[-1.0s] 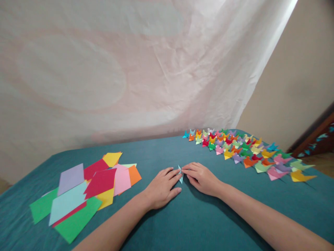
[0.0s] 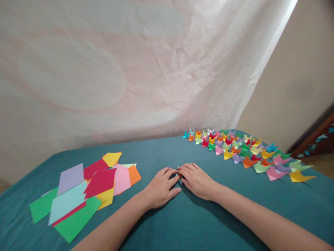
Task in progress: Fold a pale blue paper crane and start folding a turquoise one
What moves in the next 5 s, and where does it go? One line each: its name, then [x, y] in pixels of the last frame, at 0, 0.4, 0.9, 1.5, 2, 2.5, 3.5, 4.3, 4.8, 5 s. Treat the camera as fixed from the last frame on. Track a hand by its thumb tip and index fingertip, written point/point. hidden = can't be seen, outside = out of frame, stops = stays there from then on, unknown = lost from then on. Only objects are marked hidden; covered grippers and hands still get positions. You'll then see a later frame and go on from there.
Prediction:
left hand: [181, 191]/[184, 179] [181, 191]/[183, 182] [180, 191]/[185, 182] [179, 193]/[185, 183] [179, 196]/[185, 185] [174, 177]/[178, 174] [179, 191]/[184, 176] [180, 191]/[185, 181] [179, 196]/[186, 187] [178, 193]/[185, 184]
right hand: [182, 180]/[177, 174] [183, 178]/[176, 169] [188, 176]/[177, 170] [190, 179]/[179, 178] [191, 179]/[179, 178] [190, 179]/[179, 178] [193, 179]/[180, 179] [195, 179]/[180, 177] [189, 178]/[181, 177] [191, 179]/[181, 178]

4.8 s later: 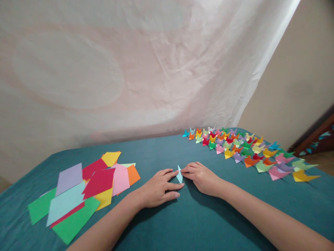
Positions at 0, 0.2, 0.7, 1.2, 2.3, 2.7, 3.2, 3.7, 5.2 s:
left hand: [179, 198]/[186, 187] [177, 194]/[185, 184] [175, 185]/[182, 178] [175, 183]/[182, 178] [178, 180]/[181, 175] [178, 177]/[180, 174] [176, 173]/[180, 173] [175, 173]/[178, 162] [183, 197]/[180, 176]

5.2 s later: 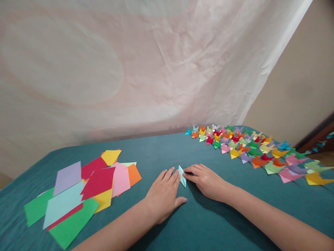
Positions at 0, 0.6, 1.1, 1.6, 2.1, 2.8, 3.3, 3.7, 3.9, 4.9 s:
left hand: [187, 199]/[183, 176] [187, 192]/[184, 176] [188, 196]/[185, 179] [191, 202]/[185, 179] [189, 197]/[184, 179] [187, 190]/[184, 182] [185, 186]/[183, 181] [182, 183]/[181, 173] [181, 184]/[182, 172] [176, 182]/[182, 176]

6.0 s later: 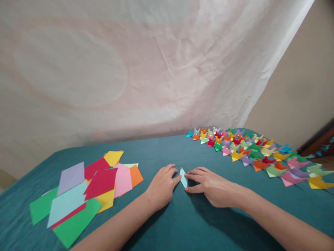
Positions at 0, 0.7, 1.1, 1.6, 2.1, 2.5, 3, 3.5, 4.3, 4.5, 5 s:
left hand: [176, 183]/[183, 177] [175, 182]/[183, 177] [174, 183]/[183, 178] [176, 183]/[182, 178] [176, 183]/[182, 177] [177, 182]/[183, 178] [175, 182]/[183, 178] [174, 181]/[184, 179] [182, 181]/[176, 163] [181, 178]/[176, 162] [183, 178]/[181, 172]
right hand: [200, 193]/[185, 193] [196, 184]/[183, 181] [192, 180]/[180, 176] [186, 178]/[181, 174] [185, 174]/[183, 172] [197, 179]/[182, 174] [202, 186]/[184, 187] [198, 182]/[185, 176] [181, 175]/[181, 168] [179, 173]/[181, 168] [183, 168]/[181, 170]

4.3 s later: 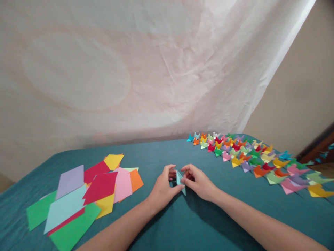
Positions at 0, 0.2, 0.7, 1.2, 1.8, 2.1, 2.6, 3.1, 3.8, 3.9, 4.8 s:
pale blue folded origami paper: [181, 182] [179, 181] [181, 185] [182, 186] [182, 187] [182, 188] [181, 189] [181, 189] [180, 187] stops
left hand: [183, 186]/[177, 168] [182, 183]/[177, 167] [185, 184]/[182, 177] [186, 186]/[184, 180] [186, 183]/[185, 184] [185, 183]/[183, 184] [186, 182]/[185, 184] [185, 182]/[184, 184] [185, 181]/[185, 181] stops
right hand: [182, 180]/[182, 173] [181, 178]/[182, 173] [184, 173]/[182, 176] [185, 176]/[180, 173] [185, 178]/[180, 174] [185, 178]/[180, 175] [185, 178]/[182, 177] [185, 179]/[184, 178] [186, 180]/[184, 181] stops

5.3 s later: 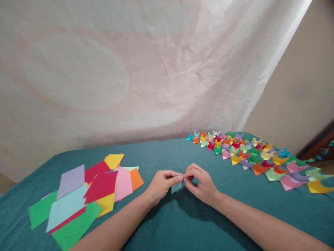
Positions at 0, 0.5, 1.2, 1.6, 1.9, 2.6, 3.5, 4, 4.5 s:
left hand: [184, 178]/[184, 178] [184, 178]/[186, 177] [184, 178]/[186, 177] [183, 177]/[184, 176] [183, 176]/[183, 176] [181, 173]/[182, 178] [181, 175]/[183, 174] [182, 176]/[184, 175] [182, 177]/[182, 171]
right hand: [186, 180]/[184, 181] [186, 179]/[184, 178] [186, 178]/[184, 180] [186, 179]/[184, 182] [185, 179]/[183, 181] [184, 179]/[182, 178] [185, 176]/[185, 179] [187, 175]/[187, 179] [190, 170]/[187, 177]

